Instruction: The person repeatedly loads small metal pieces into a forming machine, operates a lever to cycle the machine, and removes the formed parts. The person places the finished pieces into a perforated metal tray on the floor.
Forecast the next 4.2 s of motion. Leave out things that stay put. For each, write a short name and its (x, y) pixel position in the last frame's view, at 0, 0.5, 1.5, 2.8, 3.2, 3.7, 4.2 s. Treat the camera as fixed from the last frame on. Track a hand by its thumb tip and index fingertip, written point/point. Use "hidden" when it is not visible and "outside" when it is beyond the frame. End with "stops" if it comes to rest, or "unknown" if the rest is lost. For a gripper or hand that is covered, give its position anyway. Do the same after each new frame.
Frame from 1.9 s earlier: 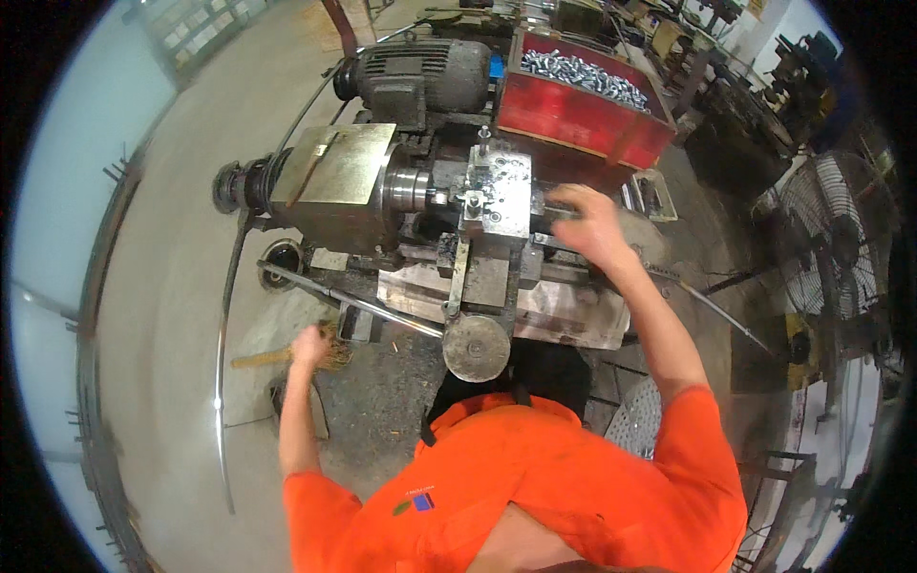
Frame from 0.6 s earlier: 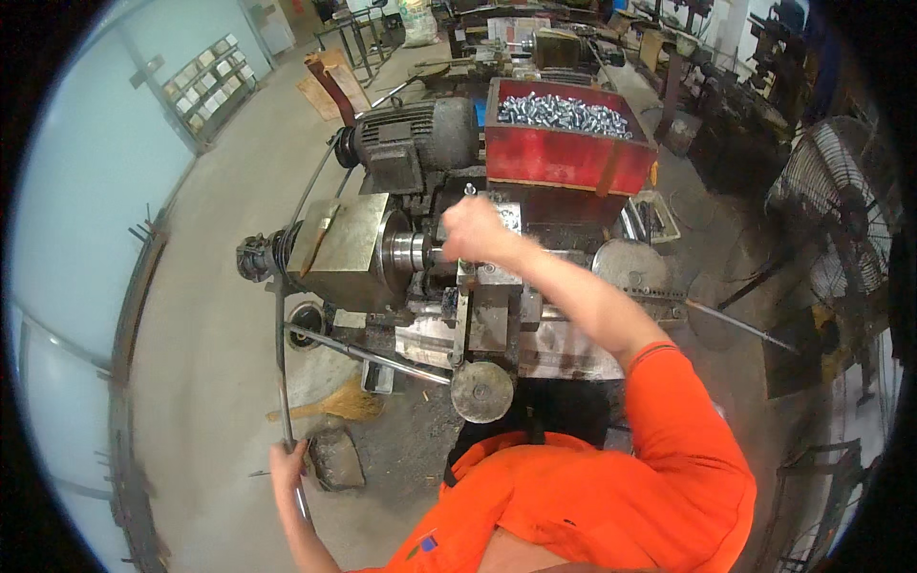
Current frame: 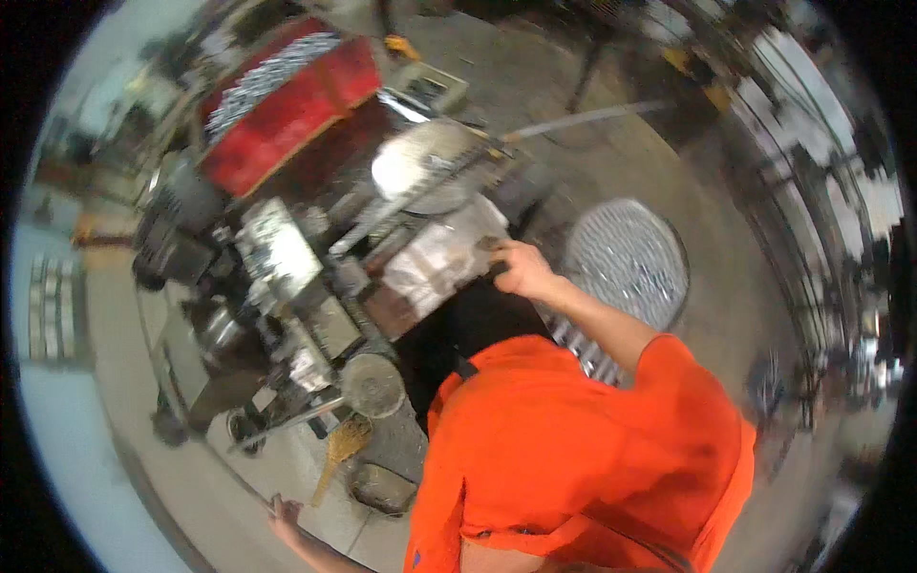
long curved metal lever: (258, 496) (243, 488) (280, 541) (281, 522) (238, 525) (250, 525) (250, 525)
steel carriage feed lever: (587, 116) (587, 116) (587, 116) (587, 116) (587, 116) (587, 116) (605, 143)
small metal piece: (490, 249) (640, 270) hidden hidden hidden hidden hidden
small metal piece: hidden hidden (355, 318) (269, 268) (268, 269) (265, 282) (265, 282)
left hand: (274, 495)/(278, 495) (263, 487)/(265, 487) (335, 341)/(368, 348) (318, 534)/(314, 538) (265, 531)/(258, 531) (316, 422)/(306, 416) (251, 424)/(262, 423)
right hand: (501, 279)/(491, 263) (636, 281)/(637, 275) (382, 348)/(352, 349) (270, 286)/(269, 282) (275, 289)/(266, 287) (483, 191)/(463, 173) (605, 147)/(605, 138)

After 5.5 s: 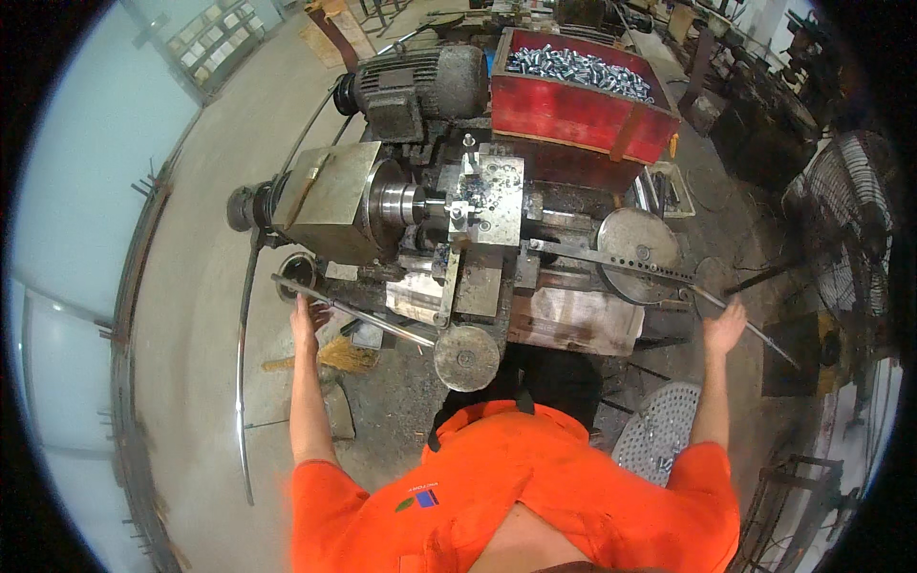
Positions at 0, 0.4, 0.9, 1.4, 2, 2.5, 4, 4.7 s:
long curved metal lever: (239, 365) (239, 365) (239, 365) (248, 366) (268, 320) (256, 324) (265, 381) (214, 343)
small metal piece: (434, 208) (434, 208) (434, 208) (413, 206) (560, 146) (674, 449) hidden hidden
small metal piece: hidden hidden hidden hidden hidden hidden (423, 196) (442, 202)
left hand: (299, 293)/(318, 298) (377, 326)/(365, 338) (367, 345)/(354, 342) (257, 371)/(251, 385) (275, 340)/(271, 335) (255, 327)/(257, 330) (292, 402)/(280, 404) (228, 352)/(220, 347)
right hand: (713, 319)/(737, 295) (630, 393)/(637, 377) (575, 251)/(565, 221) (424, 228)/(422, 215) (575, 200)/(573, 151) (659, 460)/(667, 453) (422, 210)/(429, 197) (447, 223)/(439, 209)

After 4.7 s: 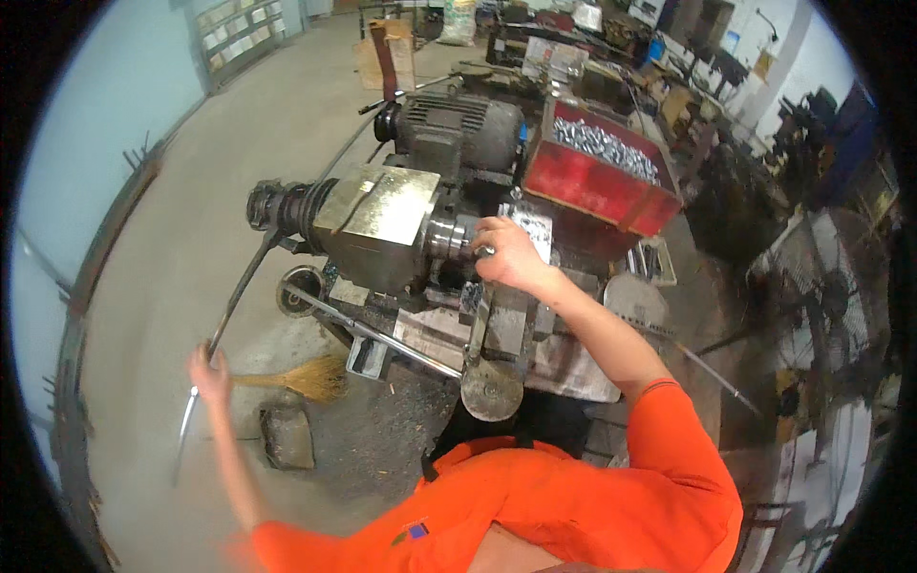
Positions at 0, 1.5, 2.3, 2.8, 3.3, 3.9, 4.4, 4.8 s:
long curved metal lever: (215, 341) (236, 374) (236, 374) (236, 374) (236, 374) (268, 374) (243, 343) (242, 335)
steel carriage feed lever: (719, 378) (634, 427) (715, 374) stops
small metal piece: (474, 244) (467, 246) (467, 246) (467, 246) (467, 246) (490, 228) (603, 387) hidden
left hand: (214, 355)/(207, 348) (323, 306)/(321, 310) (336, 342)/(319, 339) (358, 368)/(343, 361) (288, 343)/(283, 331) (274, 404)/(266, 412) (245, 361)/(246, 363) (245, 352)/(242, 354)
right hand: (485, 264)/(478, 249) (616, 457)/(617, 455) (670, 383)/(697, 360) (638, 404)/(643, 387) (509, 268)/(504, 246) (503, 241)/(507, 232) (589, 413)/(599, 391) (651, 490)/(654, 487)

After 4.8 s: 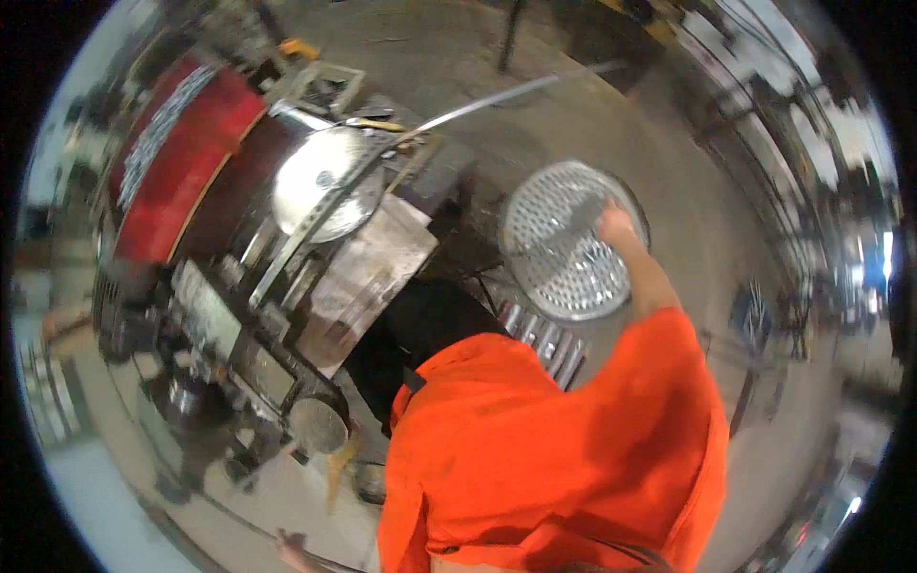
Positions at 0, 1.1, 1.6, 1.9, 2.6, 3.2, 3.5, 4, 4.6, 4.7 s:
left hand: (276, 528)/(280, 527) (267, 415)/(291, 414) (268, 428)/(288, 433) (270, 422)/(291, 428) (273, 408)/(295, 422) (268, 418)/(282, 427) (270, 420)/(284, 432) stops
right hand: (604, 227)/(605, 219) (301, 419)/(273, 421) (296, 429)/(283, 433) (297, 425)/(283, 429) (310, 417)/(294, 421) (294, 428)/(295, 419) (300, 438)/(294, 421) (299, 434)/(302, 429) stops

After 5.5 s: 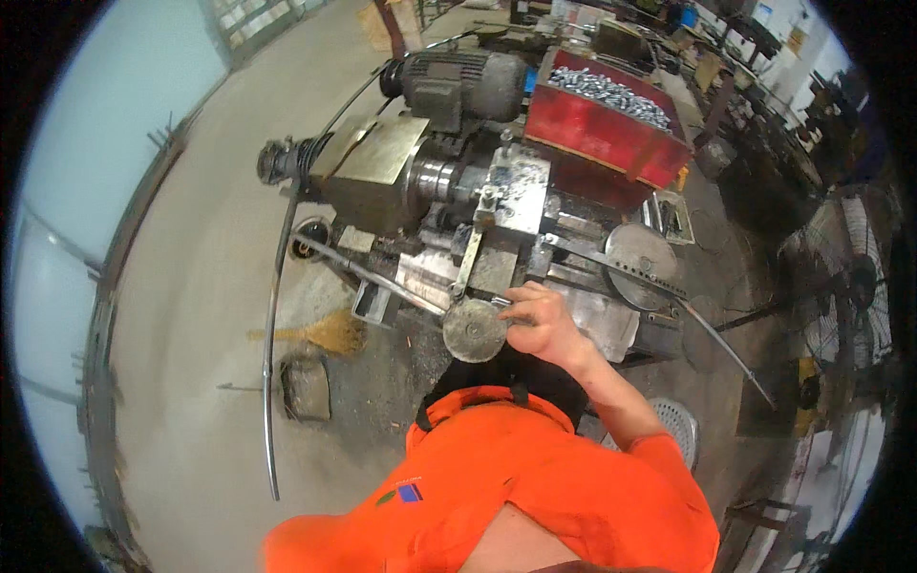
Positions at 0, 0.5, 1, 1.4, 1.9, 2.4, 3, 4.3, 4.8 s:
long curved metal lever: (268, 337) (268, 337) (268, 337) (268, 337) (268, 346) (225, 317) (236, 313) stops
steel carriage feed lever: (729, 351) (729, 351) (729, 351) (729, 351) (729, 351) (729, 351) (729, 351) (638, 390) (735, 350)
small metal piece: (502, 302) (508, 294) (505, 266) (472, 190) (465, 184) (478, 191) (460, 194) stops
left hand: (376, 492)/(378, 489) (412, 460)/(413, 456) (411, 459)/(410, 452) (391, 465)/(391, 447) (266, 362)/(251, 346) (208, 348)/(207, 346) (363, 320)/(354, 306) (337, 252)/(337, 262) (335, 252)/(342, 263)
right hand: (514, 333)/(505, 317) (514, 324)/(505, 308) (512, 299)/(503, 280) (478, 204)/(479, 191) (467, 199)/(470, 191) (472, 206)/(467, 199) (578, 268)/(574, 244) (620, 422)/(622, 413) (712, 342)/(736, 327)

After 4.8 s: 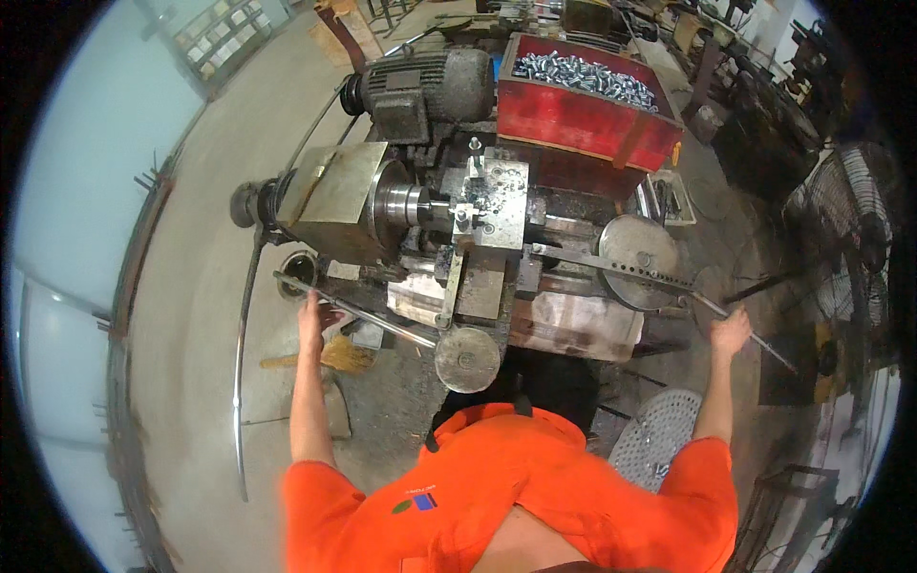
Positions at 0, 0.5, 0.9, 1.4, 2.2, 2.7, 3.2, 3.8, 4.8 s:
long curved metal lever: (238, 358) (238, 358) (238, 358) (250, 355) (230, 320) (244, 317) (265, 350) (257, 401) (268, 391)
small metal piece: (438, 209) (438, 209) (438, 209) (415, 207) (680, 324) (656, 462) hidden hidden hidden
small metal piece: hidden hidden hidden hidden hidden hidden (662, 409) (474, 313) (430, 204)
left hand: (319, 291)/(329, 298) (375, 327)/(366, 340) (369, 343)/(357, 344) (255, 371)/(245, 380) (251, 336)/(255, 337) (258, 331)/(257, 330) (273, 337)/(258, 322) (470, 316)/(462, 327) (271, 408)/(261, 401)
right hand: (720, 323)/(744, 304) (645, 378)/(650, 363) (614, 276)/(612, 249) (423, 224)/(424, 214) (677, 344)/(685, 325) (643, 473)/(647, 470) (649, 420)/(652, 409) (491, 358)/(475, 334) (437, 216)/(439, 211)

